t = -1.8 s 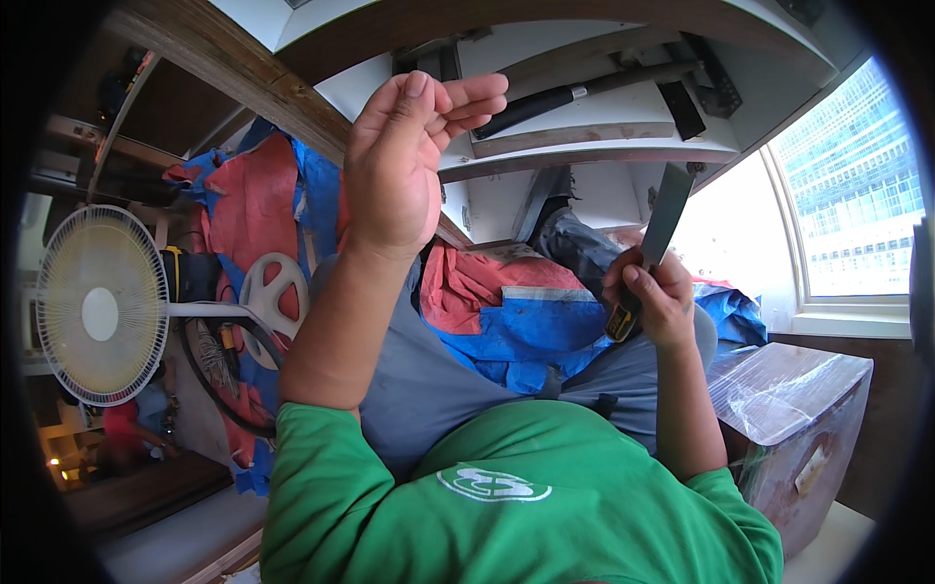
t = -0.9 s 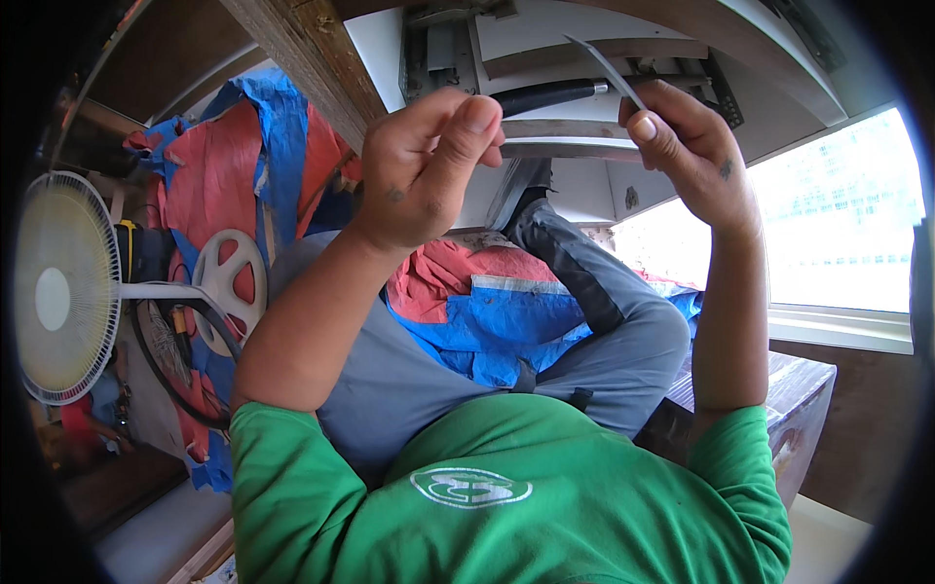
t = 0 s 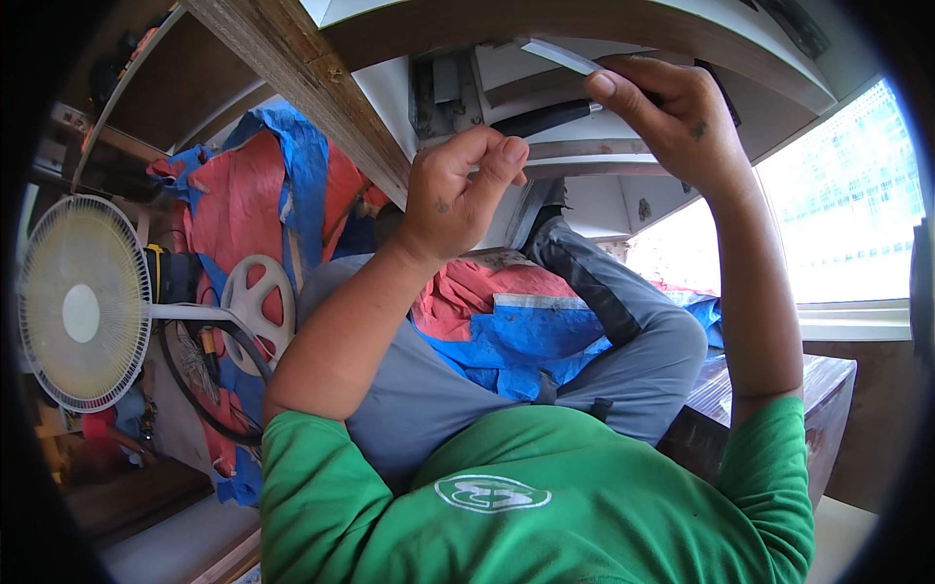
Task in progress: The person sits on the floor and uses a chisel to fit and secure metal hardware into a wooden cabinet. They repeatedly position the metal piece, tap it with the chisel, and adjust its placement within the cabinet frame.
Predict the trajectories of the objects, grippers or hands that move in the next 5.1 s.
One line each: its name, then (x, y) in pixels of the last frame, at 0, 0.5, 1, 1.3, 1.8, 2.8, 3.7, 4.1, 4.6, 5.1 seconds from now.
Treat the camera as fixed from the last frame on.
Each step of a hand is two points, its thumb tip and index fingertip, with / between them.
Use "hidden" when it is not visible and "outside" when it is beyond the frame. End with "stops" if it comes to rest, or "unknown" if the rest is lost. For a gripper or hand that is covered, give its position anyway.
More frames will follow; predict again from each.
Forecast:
steel chisel with black and yellow handle: (590, 69) (589, 76) (578, 72) (586, 70) (586, 71) (576, 75) (556, 73) (568, 74) (567, 78) (563, 69)
left hand: (521, 146)/(513, 169) (516, 147)/(511, 168) (516, 146)/(516, 169) (516, 148)/(515, 171) (527, 149)/(520, 172) (526, 164)/(520, 181) (523, 171)/(517, 187) (520, 168)/(517, 183) (541, 74)/(551, 70) (541, 56)/(562, 43)
right hand: (590, 92)/(594, 77) (585, 90)/(595, 87) (579, 91)/(590, 82) (580, 89)/(593, 83) (576, 80)/(592, 81) (564, 82)/(587, 86) (560, 95)/(580, 89) (561, 89)/(581, 91) (561, 97)/(575, 90) (559, 84)/(559, 77)

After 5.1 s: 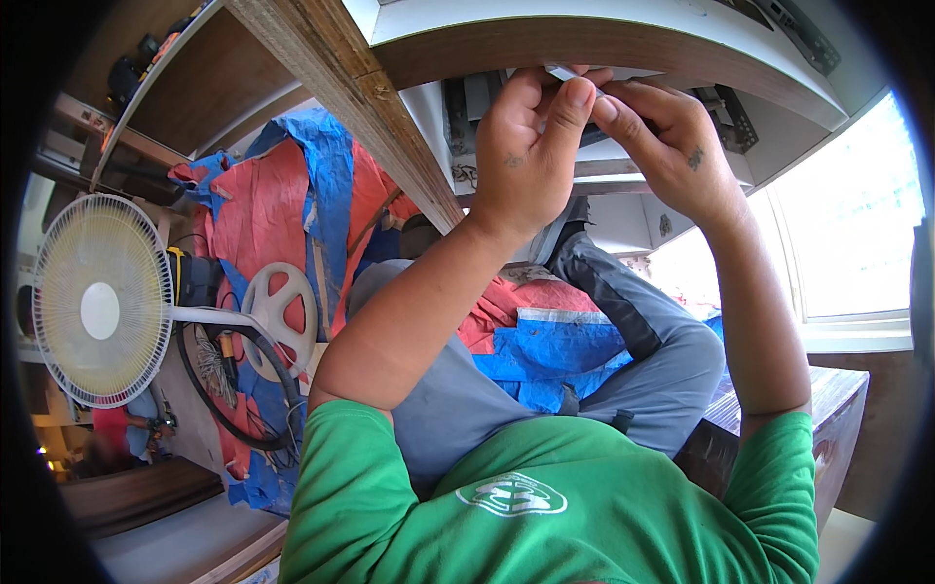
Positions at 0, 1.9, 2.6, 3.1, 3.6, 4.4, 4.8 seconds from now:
steel chisel with black and yellow handle: (596, 93) (584, 88) (577, 85) (571, 82) (571, 83) (543, 84) (536, 115)
left hand: (578, 82)/(595, 68) (562, 86)/(579, 84) (555, 82)/(575, 75) (545, 78)/(568, 68) (535, 80)/(559, 78) (489, 81)/(516, 96) (494, 99)/(507, 75)
right hand: (592, 108)/(590, 100) (587, 109)/(593, 103) (576, 102)/(593, 101) (574, 102)/(589, 105) (566, 101)/(588, 107) (541, 102)/(565, 113) (550, 129)/(572, 148)

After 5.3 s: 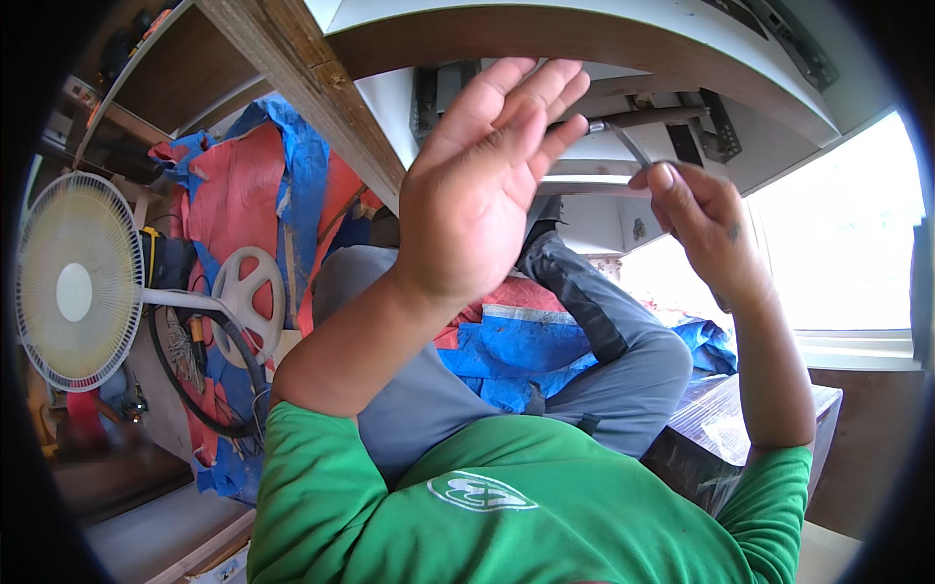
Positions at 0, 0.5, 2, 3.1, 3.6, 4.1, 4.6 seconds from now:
steel chisel with black and yellow handle: (644, 162) (677, 292) (640, 288) stops
left hand: (506, 98)/(541, 54) (556, 135)/(570, 63) (318, 77)/(407, 47) (363, 83)/(517, 54) (375, 57)/(547, 70) (391, 63)/(554, 87) (344, 90)/(405, 57)
right hand: (651, 169)/(639, 191) (648, 295)/(650, 278) (630, 296)/(634, 295) (623, 302)/(626, 300) (623, 304)/(626, 304) (623, 307)/(625, 301) (625, 304)/(630, 296)

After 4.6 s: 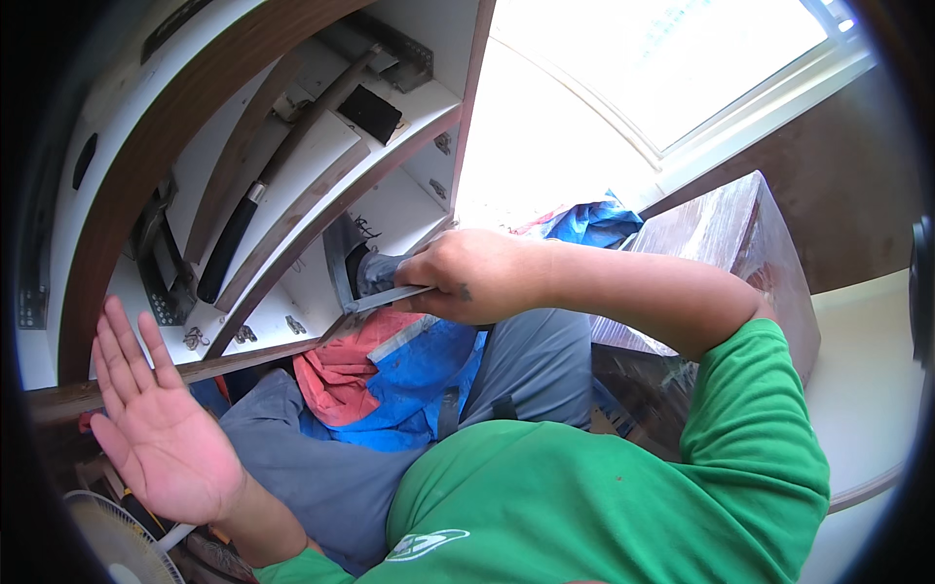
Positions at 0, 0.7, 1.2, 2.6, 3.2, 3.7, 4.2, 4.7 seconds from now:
steel chisel with black and yellow handle: (418, 289) (420, 287) (418, 289) (190, 286) (239, 288) (225, 238) (211, 216) (216, 225)
right hand: (412, 311)/(418, 295) (408, 307)/(427, 294) (406, 307)/(426, 295) (205, 305)/(196, 266) (293, 291)/(273, 265) (302, 266)/(328, 213) (274, 225)/(326, 181) (272, 227)/(328, 191)

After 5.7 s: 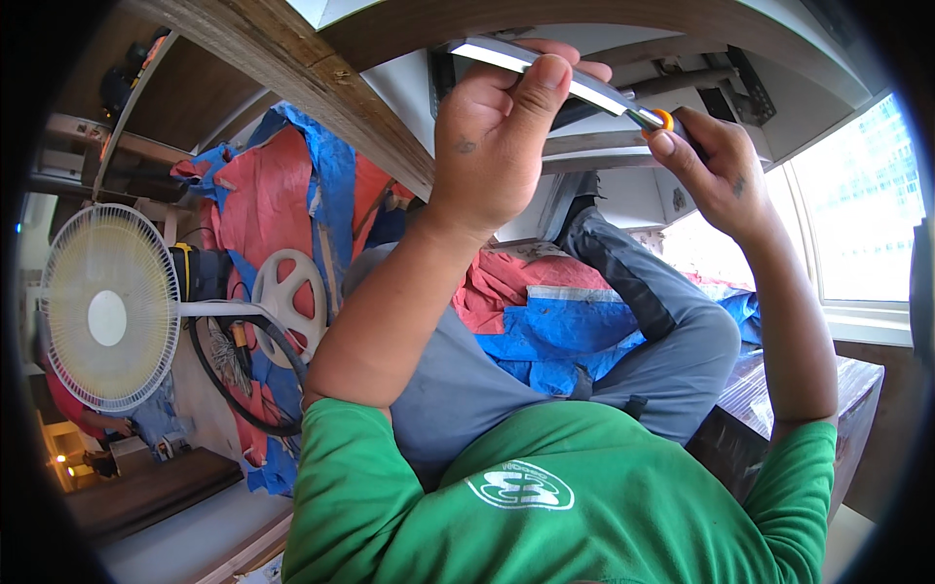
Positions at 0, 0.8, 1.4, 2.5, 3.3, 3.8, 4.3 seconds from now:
steel chisel with black and yellow handle: (600, 95) (595, 96) (587, 88) (580, 89) (561, 83) stops
left hand: (551, 59)/(579, 59) (543, 61)/(575, 58) (534, 58)/(563, 56) (521, 60)/(552, 58) (500, 53)/(536, 54) (487, 55)/(522, 51) (480, 52)/(527, 57)
right hand: (652, 142)/(674, 158) (647, 142)/(676, 159) (645, 134)/(675, 156) (636, 130)/(673, 151) (625, 122)/(656, 138) (618, 126)/(656, 139) (619, 128)/(656, 141)

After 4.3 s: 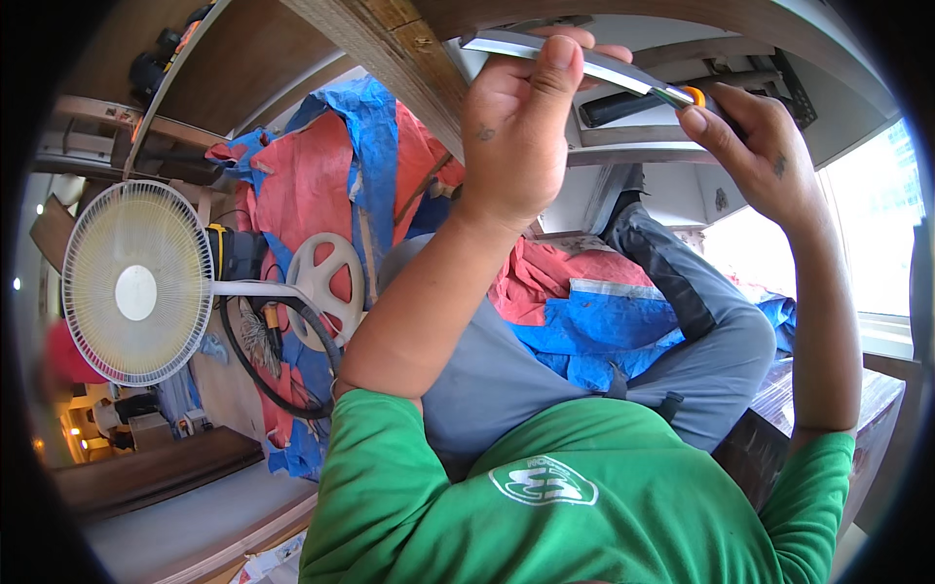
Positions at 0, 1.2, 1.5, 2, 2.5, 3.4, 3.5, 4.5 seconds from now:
steel chisel with black and yellow handle: (624, 74) (701, 137) (724, 153) (665, 268) (638, 301) (627, 308) (627, 308) (627, 299)
left hand: (563, 35)/(600, 45) (429, 61)/(481, 42) (435, 72)/(480, 53) (536, 110)/(542, 138) (457, 96)/(493, 26) (471, 83)/(518, 23) (472, 80)/(518, 21) (486, 65)/(547, 14)
right hand: (682, 121)/(711, 138) (736, 184)/(735, 193) (745, 209)/(729, 222) (680, 291)/(674, 308) (651, 318)/(654, 333) (643, 326)/(651, 339) (643, 325)/(651, 338) (643, 317)/(652, 333)

